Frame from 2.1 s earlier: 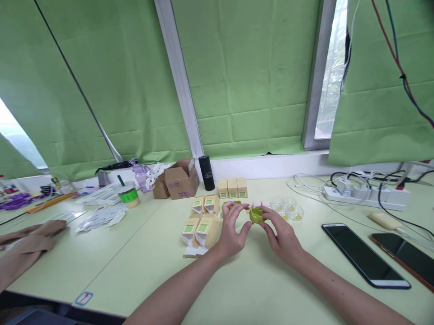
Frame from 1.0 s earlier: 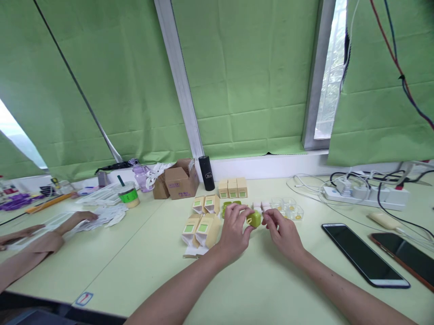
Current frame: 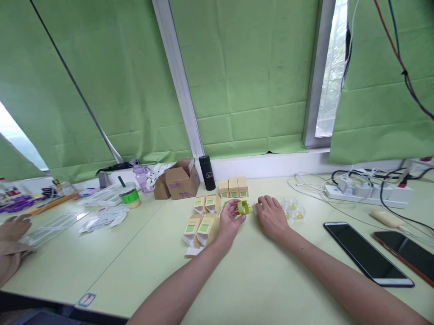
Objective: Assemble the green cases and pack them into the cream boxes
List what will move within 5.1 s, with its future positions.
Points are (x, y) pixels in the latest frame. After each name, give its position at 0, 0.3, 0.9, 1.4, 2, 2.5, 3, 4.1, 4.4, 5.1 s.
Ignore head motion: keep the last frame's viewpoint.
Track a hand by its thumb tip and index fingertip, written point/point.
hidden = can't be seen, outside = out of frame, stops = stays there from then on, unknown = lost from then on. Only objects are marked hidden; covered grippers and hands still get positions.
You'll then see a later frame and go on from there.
green case with ring: (243, 208) (242, 206) (243, 208) (245, 210) (247, 212) (251, 215) (251, 214) (253, 213) (252, 214) (249, 214)
left hand: (249, 215)/(239, 202) (246, 213)/(237, 201) (248, 216)/(240, 202) (249, 217)/(242, 204) (248, 220)/(245, 206) (251, 224)/(249, 208) (252, 224)/(250, 208) (254, 219)/(252, 204) (255, 223)/(254, 205) (250, 212)/(249, 200)
right hand: (262, 212)/(257, 210) (257, 204)/(258, 204) (262, 212)/(261, 208) (259, 216)/(262, 210) (260, 212)/(258, 207) (258, 213)/(255, 212) (259, 212)/(256, 213) (258, 211)/(255, 208) (258, 212)/(257, 212) (256, 222)/(254, 207)

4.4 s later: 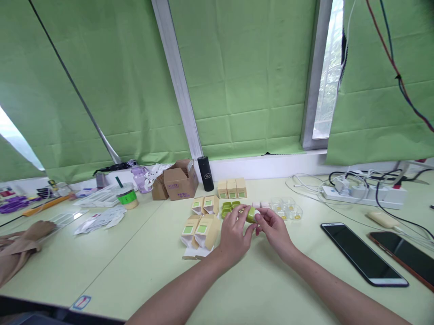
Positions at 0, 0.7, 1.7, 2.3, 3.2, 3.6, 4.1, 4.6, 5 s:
left hand: (253, 224)/(252, 206) (248, 213)/(247, 201) (254, 216)/(253, 207) (257, 220)/(254, 208) (258, 222)/(254, 208) (255, 223)/(249, 206) (240, 222)/(245, 205) (242, 224)/(255, 214) (249, 222)/(253, 210)
right hand: (255, 214)/(255, 213) (254, 223)/(252, 208) (256, 224)/(248, 213) (256, 227)/(247, 212) (258, 226)/(250, 208) (257, 223)/(253, 211) (257, 214)/(257, 209) (257, 214)/(255, 215) (261, 212)/(258, 215)

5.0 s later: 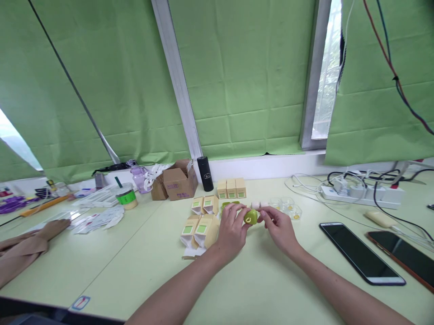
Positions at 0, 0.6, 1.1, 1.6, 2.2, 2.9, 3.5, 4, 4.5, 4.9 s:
green case with ring: (252, 217) (245, 209) (238, 206) (236, 203) (235, 202) (239, 205) (243, 208) (246, 210) (247, 212) (248, 214)
white rounded insert: (250, 210) (244, 205) (240, 202) (241, 206) (239, 206) (244, 209) (247, 212) (249, 215) hidden hidden
clear shell with yellow sticker: (280, 215) (278, 214) (251, 229) (251, 231) (255, 212) (255, 219) (253, 218) (253, 218) (251, 221) (250, 221)
left hand: (248, 222)/(252, 210) (246, 215)/(243, 204) (240, 206)/(240, 206) (237, 202)/(239, 208) (235, 202)/(239, 207) (239, 204)/(242, 208) (244, 209)/(245, 209) (247, 211)/(246, 209) (248, 214)/(247, 210) (249, 215)/(246, 208)
right hand: (260, 211)/(257, 215) (289, 216)/(284, 217) (261, 237)/(256, 236) (261, 239)/(252, 225) (263, 212)/(260, 215) (257, 218)/(254, 210) (257, 217)/(254, 210) (257, 217)/(255, 210) (254, 222)/(253, 211) (252, 225)/(252, 210)

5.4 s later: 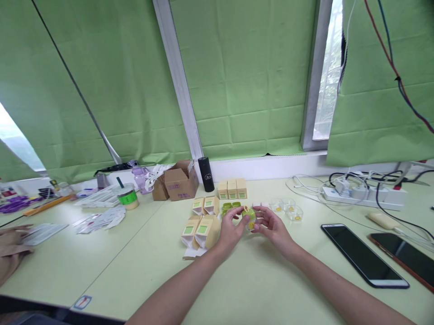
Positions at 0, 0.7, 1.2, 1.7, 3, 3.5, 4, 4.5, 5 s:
green case with ring: (250, 215) (252, 214) (252, 213) (257, 210) (250, 217) (250, 224) (251, 226) stops
clear shell with yellow sticker: (251, 222) (252, 219) (253, 218) (258, 214) (251, 221) (251, 229) (252, 232) stops
left hand: (249, 215)/(246, 208) (251, 221)/(247, 209) (250, 218)/(246, 208) (244, 213)/(245, 210) (250, 227)/(249, 210) (252, 234)/(252, 218) (252, 237)/(253, 219) (227, 213)/(224, 207) (215, 240)/(210, 234)
right hand: (253, 225)/(254, 209) (255, 219)/(254, 208) (258, 216)/(255, 206) (263, 214)/(261, 209) (257, 225)/(259, 206) (265, 218)/(264, 207) stops

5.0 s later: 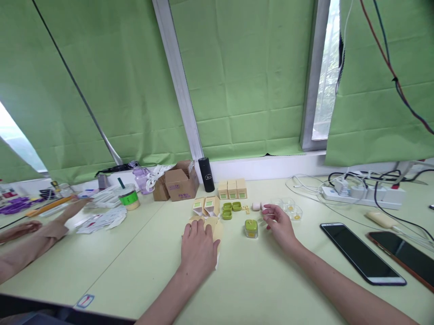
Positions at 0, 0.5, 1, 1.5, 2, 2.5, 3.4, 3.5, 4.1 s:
cream box with green label: (212, 231) (211, 226) (240, 194) (267, 202) (262, 205) (250, 217) (242, 205) (240, 201) (245, 205)
left hand: (215, 239)/(211, 233) (211, 234)/(211, 223) (235, 209)/(238, 199) (253, 218)/(259, 214) (247, 215)/(244, 199) (248, 224)/(245, 209) (245, 215)/(238, 198) (243, 212)/(236, 197) (240, 206)/(232, 193)
right hand: (264, 216)/(264, 208) (264, 215)/(264, 207) (257, 215)/(256, 207) (259, 210)/(260, 210) (261, 213)/(266, 200) (268, 225)/(252, 215) (264, 218)/(263, 204) stops

